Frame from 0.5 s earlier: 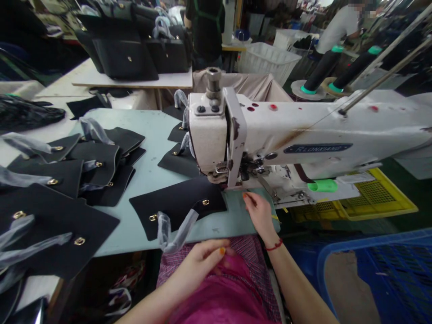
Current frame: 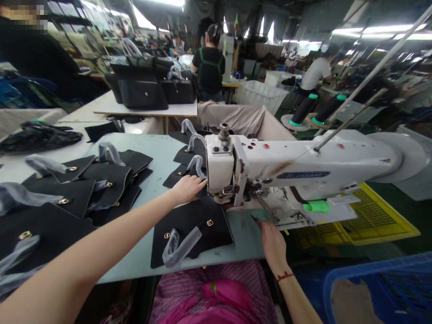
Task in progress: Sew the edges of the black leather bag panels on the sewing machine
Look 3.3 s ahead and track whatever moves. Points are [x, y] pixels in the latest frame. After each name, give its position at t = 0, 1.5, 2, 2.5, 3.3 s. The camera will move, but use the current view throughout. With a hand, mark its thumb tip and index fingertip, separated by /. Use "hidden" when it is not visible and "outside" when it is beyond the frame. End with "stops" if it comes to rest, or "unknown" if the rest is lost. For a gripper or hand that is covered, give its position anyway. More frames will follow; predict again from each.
black leather bag panel with wrapped handle: [191, 230] hidden hidden [193, 235] [179, 232]
pile of black leather bag panels: [186, 162] hidden [226, 129] stops

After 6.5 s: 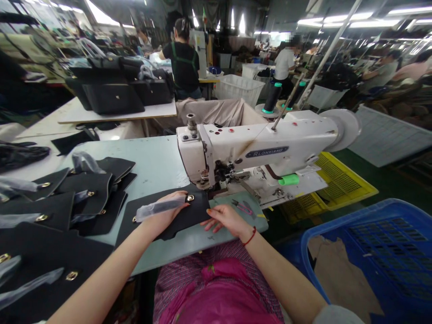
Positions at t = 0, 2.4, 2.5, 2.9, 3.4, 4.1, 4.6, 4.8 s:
black leather bag panel with wrapped handle: [165, 214] [174, 198] [172, 199] [173, 204] [170, 203] [169, 209] [178, 225] [176, 224]
left hand: [187, 204]/[187, 195] [186, 186]/[181, 185] [184, 188]/[177, 191] [198, 202]/[204, 206] [200, 194]/[196, 206] [200, 189]/[200, 198] [201, 195]/[210, 204] [198, 198]/[201, 203]
right hand: [207, 209]/[209, 220] [203, 191]/[202, 205] [202, 191]/[201, 204] [202, 191]/[202, 204] [208, 201]/[206, 213] [211, 219]/[209, 231] [215, 209]/[211, 210] [210, 198]/[203, 204]

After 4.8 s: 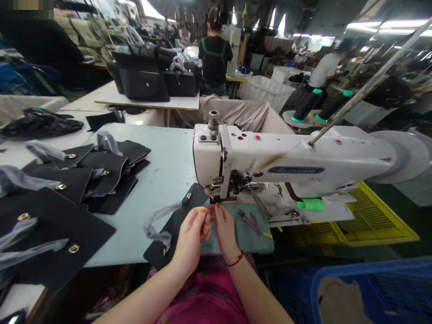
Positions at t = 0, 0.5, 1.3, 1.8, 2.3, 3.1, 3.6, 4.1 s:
black leather bag panel with wrapped handle: [175, 227] [175, 231] [205, 236] [205, 256] [206, 259] [204, 234] [204, 219] [201, 209]
left hand: [203, 205]/[206, 210] [209, 197]/[217, 188] [191, 203]/[189, 192] unknown
right hand: [216, 206]/[208, 210] [203, 199]/[205, 214] [209, 215]/[212, 224] [210, 238]/[210, 233] [213, 238]/[209, 242] [208, 216]/[207, 219] [208, 204]/[205, 207] [213, 199]/[211, 208]

